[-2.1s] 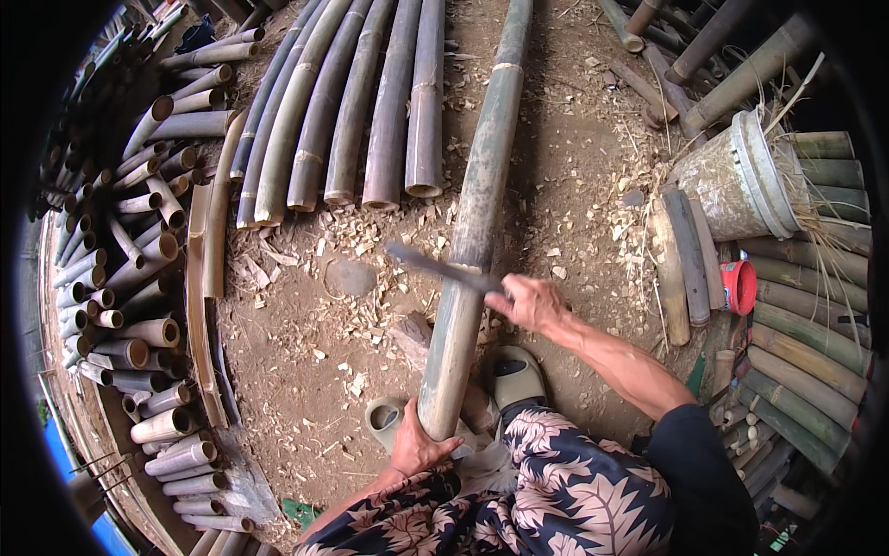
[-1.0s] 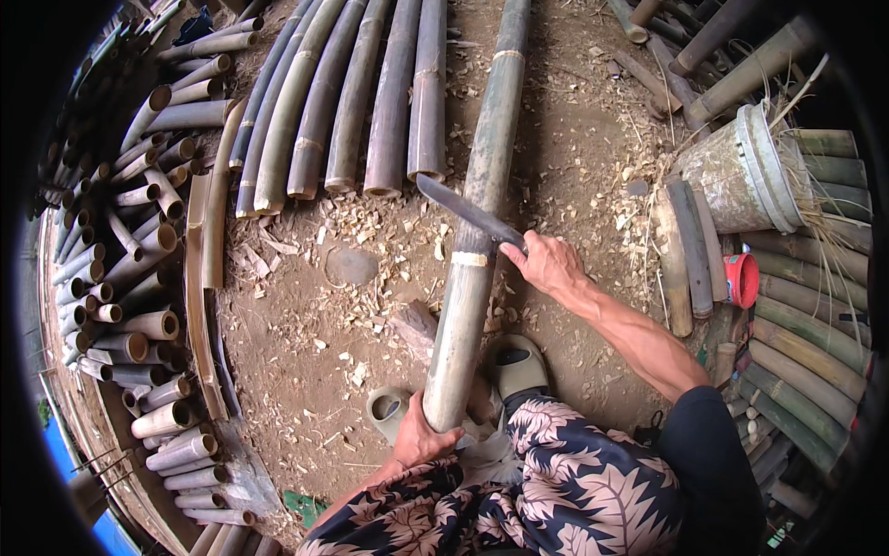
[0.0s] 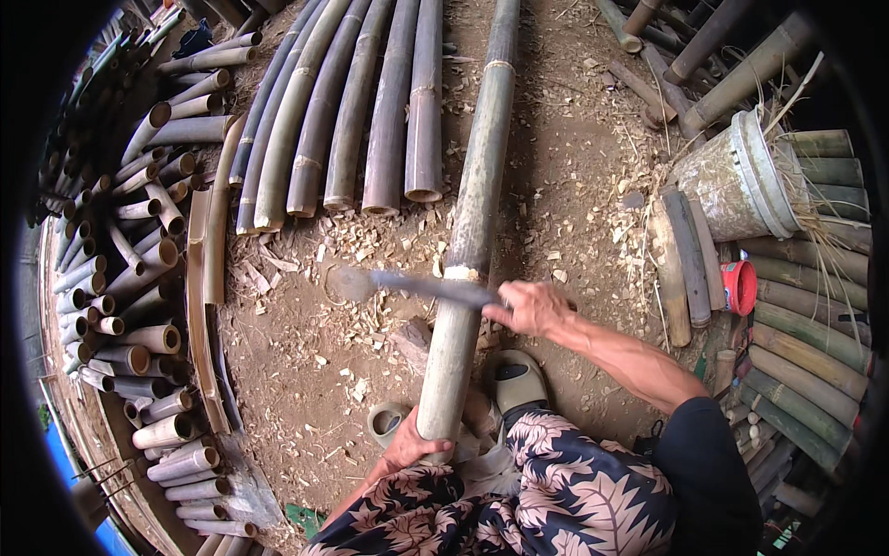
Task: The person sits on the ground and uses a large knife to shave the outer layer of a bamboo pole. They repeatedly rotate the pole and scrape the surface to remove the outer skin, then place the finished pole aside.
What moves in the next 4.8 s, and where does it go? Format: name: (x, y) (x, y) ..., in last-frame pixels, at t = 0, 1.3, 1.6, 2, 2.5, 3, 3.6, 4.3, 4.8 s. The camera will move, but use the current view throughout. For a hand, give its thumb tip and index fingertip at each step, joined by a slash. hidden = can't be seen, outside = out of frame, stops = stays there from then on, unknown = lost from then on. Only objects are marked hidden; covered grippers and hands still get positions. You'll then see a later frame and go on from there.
large knife: (463, 292) (456, 334) (453, 336) (474, 221) (449, 325) (537, 198) (573, 221) stops
green bamboo pole: (476, 195) (471, 187) (473, 190) (469, 182) (468, 187) (469, 181) (503, 106) (491, 66) (491, 66)
dark purple-grey bamboo pole: (425, 92) (425, 92) (425, 92) (425, 92) (425, 92) (425, 92) (425, 92) (425, 92) (380, 167)
left hand: (452, 443)/(440, 402) (441, 446)/(447, 413) (445, 440)/(432, 401) (449, 438)/(432, 405) (441, 438)/(441, 409) (447, 436)/(442, 403) (443, 362)/(416, 328) (397, 346)/(391, 333) (363, 450)/(336, 407)
right hand: (490, 314)/(514, 306) (481, 326)/(508, 309) (481, 327)/(505, 308) (486, 283)/(511, 284) (476, 319)/(502, 302) (545, 235)/(564, 234) (466, 223)/(495, 203) (438, 195)/(450, 155) (388, 344)/(397, 309)

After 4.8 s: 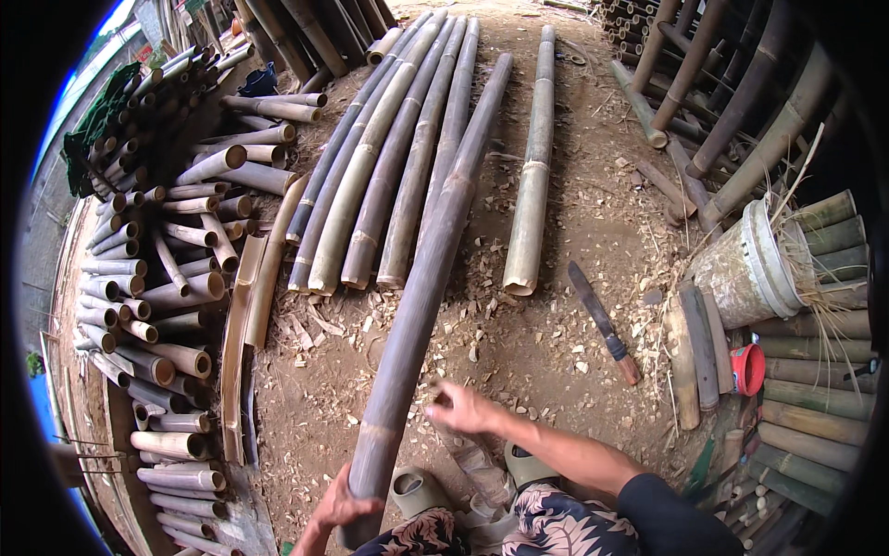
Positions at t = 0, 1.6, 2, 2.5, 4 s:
large knife: (603, 321) (603, 321) (603, 321) (603, 321) (448, 449)
dark purple-grey bamboo pole: (433, 257) (289, 484) (283, 514) (304, 508) (308, 502)
left hand: (385, 505)/(361, 464) (273, 511)/(263, 483) (240, 522)/(225, 497) (377, 511)/(373, 478) (386, 505)/(372, 479)
right hand: (423, 416)/(433, 386) (619, 384)/(597, 337) (532, 467)/(508, 433) (566, 357)/(579, 327) (504, 473)/(502, 452)

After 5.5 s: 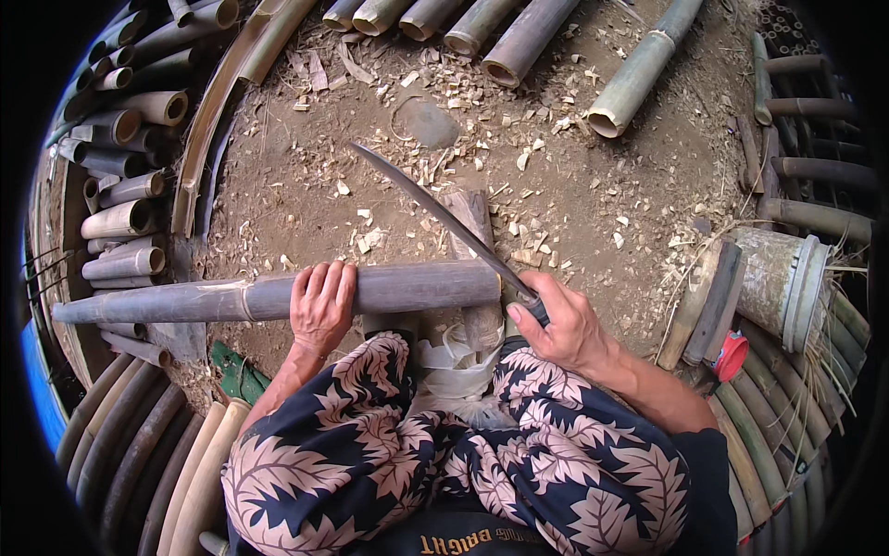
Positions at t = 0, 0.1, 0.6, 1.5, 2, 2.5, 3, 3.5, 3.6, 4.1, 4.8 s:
large knife: (465, 234) (464, 265) (504, 258) (471, 241) (496, 252) (436, 269) (463, 266) (497, 253) (453, 245) (460, 252) (460, 227)
dark purple-grey bamboo pole: (264, 299) (263, 296) (260, 301) (263, 303) (262, 302) (261, 308) (264, 302) (266, 307) (263, 317) (265, 310) (271, 312)
left hand: (344, 292)/(348, 264) (343, 291)/(347, 263) (355, 321)/(351, 270) (353, 305)/(350, 267) (346, 316)/(345, 271) (351, 318)/(346, 279) (352, 311)/(348, 270) (345, 305)/(345, 279) (347, 300)/(347, 273) (356, 327)/(350, 277) (364, 322)/(355, 275)

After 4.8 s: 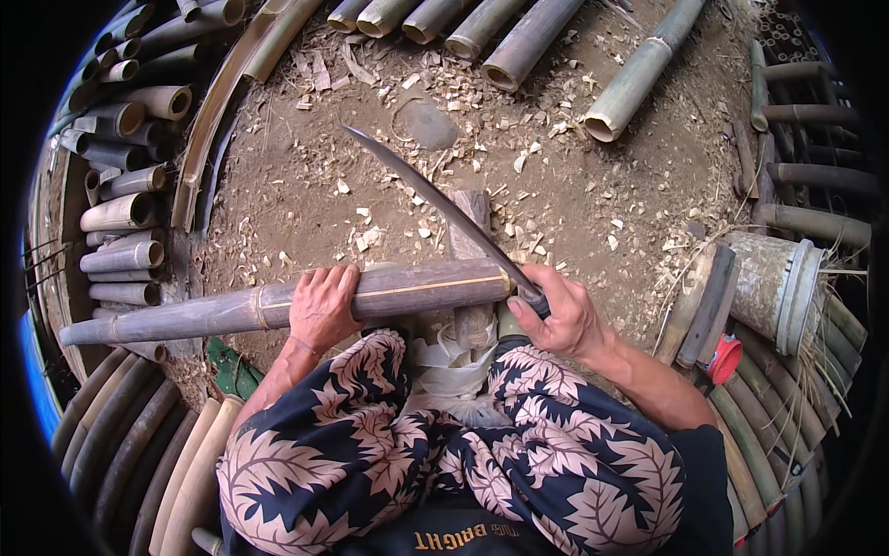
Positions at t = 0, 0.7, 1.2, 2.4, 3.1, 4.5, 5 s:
large knife: (461, 220) (479, 233) (477, 234) (469, 235) (504, 239) (558, 223) (558, 223)
right hand: (511, 298)/(523, 279) (517, 298)/(529, 280) (525, 296)/(532, 271) (524, 301)/(536, 278) (544, 277)/(551, 259) unknown

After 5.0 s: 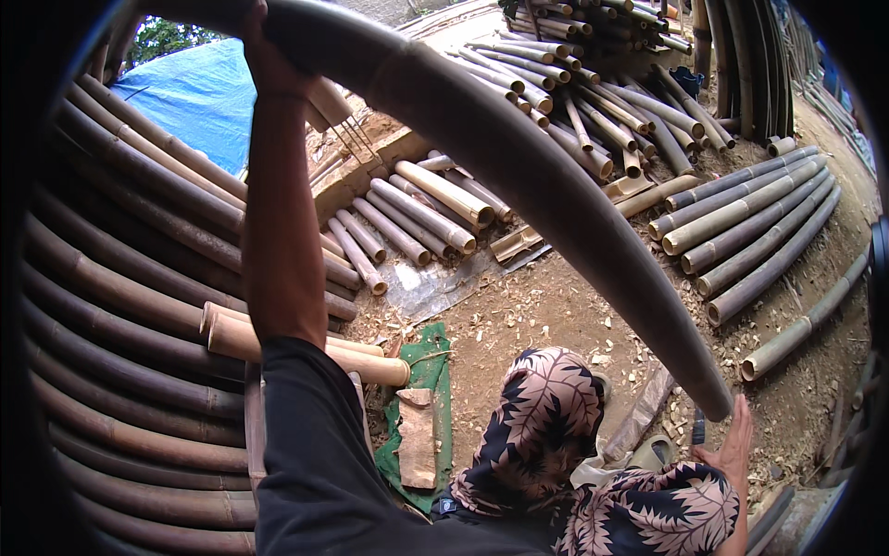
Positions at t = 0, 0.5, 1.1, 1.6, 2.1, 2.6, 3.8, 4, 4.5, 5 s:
large knife: (699, 424) (699, 424) (699, 424) (693, 411) (658, 409) (656, 405) (651, 402) (659, 358) (646, 396) (646, 411)
dark purple-grey bamboo pole: (417, 86) (472, 289) (522, 319) (540, 327) (528, 326) stops
left hand: (258, 6)/outside (413, 243)/(435, 241) (564, 390)/(595, 356) (573, 386)/(595, 366) (558, 390)/(581, 365) (551, 380)/(574, 358) (555, 381)/(579, 356) (554, 381)/(578, 355) (562, 371)/(582, 353) (553, 382)/(579, 354)
right hand: (698, 451)/(740, 394) (710, 484)/(717, 467) (614, 430)/(634, 400) (681, 445)/(700, 427) (646, 450)/(659, 441) (655, 451)/(666, 438) (653, 434)/(662, 431) (658, 413)/(669, 407) (654, 432)/(664, 428) (650, 446)/(658, 448)

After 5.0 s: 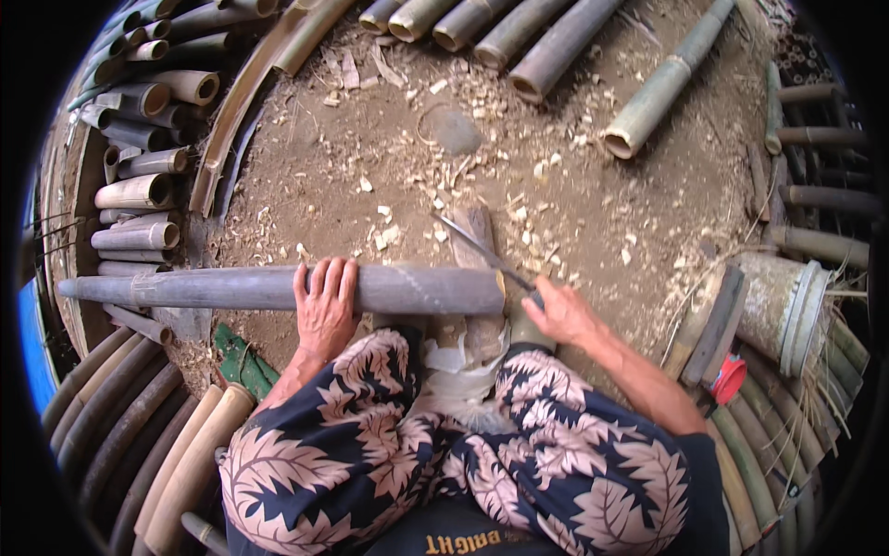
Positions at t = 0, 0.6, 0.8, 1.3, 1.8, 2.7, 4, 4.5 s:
large knife: (496, 261) (488, 266) (476, 266) (499, 259) (473, 238) (493, 262) (493, 251) (468, 249)
dark purple-grey bamboo pole: (272, 286) (272, 292) (274, 288) (275, 290) (276, 295) (273, 297) (273, 304) (275, 309)
left hand: (352, 306)/(351, 259) (354, 308)/(350, 265) (354, 307)/(351, 263) (354, 302)/(351, 263) (348, 295)/(347, 266) (350, 318)/(350, 277) (353, 322)/(348, 273) (348, 328)/(347, 281)

